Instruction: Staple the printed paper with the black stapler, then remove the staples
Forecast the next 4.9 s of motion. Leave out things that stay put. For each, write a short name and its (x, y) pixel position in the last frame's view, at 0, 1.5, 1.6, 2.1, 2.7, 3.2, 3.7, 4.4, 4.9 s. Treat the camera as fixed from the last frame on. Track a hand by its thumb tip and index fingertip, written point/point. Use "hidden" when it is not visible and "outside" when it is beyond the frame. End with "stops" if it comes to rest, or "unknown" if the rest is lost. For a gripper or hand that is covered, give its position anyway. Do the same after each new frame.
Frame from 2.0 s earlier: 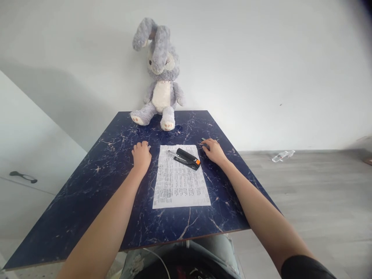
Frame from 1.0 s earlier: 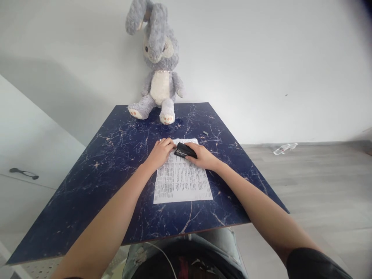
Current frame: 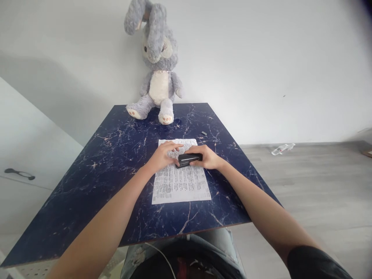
black stapler: (189, 160) (182, 158) (165, 160) (167, 164) (182, 166) (211, 135) (206, 147) (203, 155) (202, 155)
printed paper: (181, 171) (177, 171) (160, 177) (160, 179) (175, 181) (175, 176) (176, 175) (175, 177) (174, 179)
left hand: (182, 162)/(184, 146) (120, 132)/(123, 136) (105, 134)/(108, 138) (144, 132)/(148, 135) (170, 149)/(173, 147) (170, 145)/(175, 140) (167, 143)/(174, 142) (170, 144)/(177, 145) (170, 145)/(178, 145)
right hand: (190, 164)/(184, 156) (169, 148)/(171, 136) (152, 151)/(152, 139) (157, 153)/(156, 141) (173, 162)/(173, 155) (214, 126)/(208, 127) (206, 153)/(200, 147) (200, 162)/(193, 157) (198, 161)/(192, 156)

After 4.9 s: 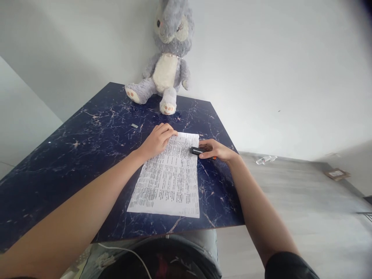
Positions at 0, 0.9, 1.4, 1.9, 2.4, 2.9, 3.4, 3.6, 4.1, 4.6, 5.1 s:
black stapler: (202, 152) (199, 145) (171, 156) (174, 153) (179, 152) (178, 154) (181, 147) (184, 139) (183, 138) (187, 146) (178, 155)
strip of staples: hidden hidden hidden hidden hidden hidden hidden hidden hidden (158, 119) (168, 133)
left hand: (170, 135)/(178, 137) (164, 136)/(171, 137) (157, 135)/(166, 137) (157, 131)/(166, 133) (151, 115)/(166, 129) (149, 114)/(167, 129) (148, 115)/(166, 125) (155, 116)/(172, 126) (170, 134)/(174, 132) (159, 120)/(162, 115) (172, 136)/(173, 128)
right hand: (199, 158)/(192, 151) (195, 138)/(195, 148) (168, 158)/(176, 164) (178, 160)/(173, 153) (192, 157)/(182, 148) (192, 157)/(181, 148) (182, 154)/(176, 144) (191, 143)/(180, 138) (186, 144)/(174, 140) (184, 151)/(183, 143) (177, 154)/(171, 136)

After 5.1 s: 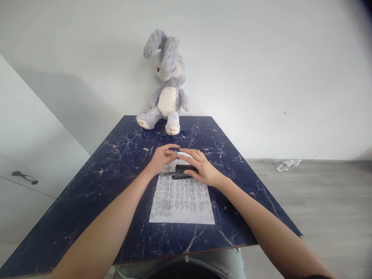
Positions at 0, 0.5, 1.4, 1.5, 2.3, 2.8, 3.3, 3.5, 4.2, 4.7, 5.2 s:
strip of staples: (175, 153) (176, 154) (144, 150) (147, 151) (161, 149) (167, 158) (167, 157) (167, 157) (173, 169) (173, 170) hidden
left hand: (179, 156)/(179, 147) (179, 157)/(172, 153) (141, 151)/(145, 149) (142, 152)/(146, 149) (161, 150)/(164, 149) (170, 159)/(171, 157) (168, 157)/(171, 155) (170, 158)/(170, 157) (176, 172)/(176, 169) (176, 173)/(177, 170) (168, 174)/(172, 172)
right hand: (185, 171)/(178, 156) (187, 167)/(176, 156) (212, 153)/(207, 146) (209, 153)/(204, 147) (189, 174)/(183, 161) (189, 173)/(182, 164) (190, 173)/(183, 164) (189, 173)/(182, 165) (191, 168)/(187, 163) stops

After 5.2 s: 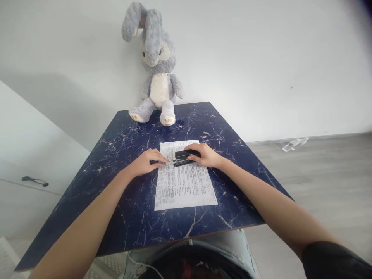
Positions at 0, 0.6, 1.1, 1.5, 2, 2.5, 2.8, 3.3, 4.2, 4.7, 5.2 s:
black stapler: (187, 157) (188, 161) (205, 158) (159, 166) (171, 166) (187, 165) (187, 165) (182, 161) (196, 141) (200, 145) (201, 145)
printed paper: (184, 174) (184, 174) (201, 175) (156, 187) (167, 185) (181, 183) (181, 183) (181, 182) (182, 188) (180, 192) (178, 188)
left hand: (165, 166)/(169, 163) (164, 153)/(167, 155) (140, 136)/(146, 142) (104, 139)/(107, 142) (112, 138)/(116, 141) (161, 153)/(164, 149) (161, 152)/(163, 151) (161, 151)/(157, 143) (169, 157)/(163, 156) (167, 154)/(167, 148) (164, 152)/(170, 150)
right hand: (188, 157)/(184, 152) (191, 163)/(188, 158) (197, 143)/(192, 138) (150, 150)/(142, 146) (167, 150)/(158, 143) (182, 149)/(174, 144) (180, 143)/(179, 146) (181, 167)/(181, 164) (196, 146)/(187, 139) (203, 149)/(189, 145) (201, 151)/(186, 142)

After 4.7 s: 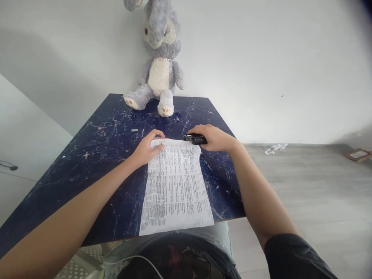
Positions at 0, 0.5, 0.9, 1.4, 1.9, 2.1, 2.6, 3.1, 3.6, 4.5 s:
black stapler: (197, 139) (198, 139) (198, 138) (198, 139) (201, 132) (195, 139) (196, 149) (198, 150) (197, 154) (187, 148)
printed paper: (176, 184) (172, 180) (170, 180) (169, 182) (167, 189) (167, 190) (164, 199) (165, 204) (161, 209) (177, 172)
left hand: (164, 145)/(164, 139) (161, 142)/(167, 141) (161, 142)/(167, 141) (161, 144)/(168, 142) (163, 148)/(171, 146) (165, 149)/(173, 148) (168, 153)/(176, 153) (169, 156)/(179, 156) (169, 156)/(179, 157) (167, 152)/(165, 144)
right hand: (201, 144)/(188, 138) (200, 145)/(186, 134) (188, 149)/(186, 135) (187, 144)/(185, 139) (194, 136)/(194, 134) (187, 149)/(185, 140) (188, 161)/(184, 151) (186, 157)/(185, 158) (182, 163)/(188, 160) (176, 140)/(185, 143)

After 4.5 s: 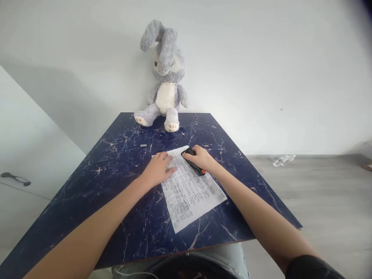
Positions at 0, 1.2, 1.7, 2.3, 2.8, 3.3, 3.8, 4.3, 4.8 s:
black stapler: (194, 161) (188, 169) (184, 166) (182, 153) (186, 153) (181, 156) (185, 160) stops
strip of staples: hidden hidden hidden (169, 150) (159, 147) (185, 146) (204, 146) (188, 145) (204, 146)
strip of staples: (143, 146) (143, 146) (143, 146) (143, 146) (143, 146) (143, 146) (146, 147) (149, 147) (168, 150)
left hand: (175, 166)/(173, 158) (162, 162)/(173, 156) (162, 157)/(171, 154) (169, 151)/(172, 152) (164, 147)/(165, 149) (172, 160)/(174, 159) (145, 148)/(146, 141) (146, 146)/(149, 148) (165, 153)/(171, 151)
right hand: (184, 155)/(193, 157) (200, 177)/(187, 169) (188, 175)/(179, 168) (185, 157)/(173, 154) (189, 159)/(183, 153) (178, 163)/(173, 161) (205, 143)/(206, 146) (189, 147)/(187, 147) (185, 164)/(183, 161)

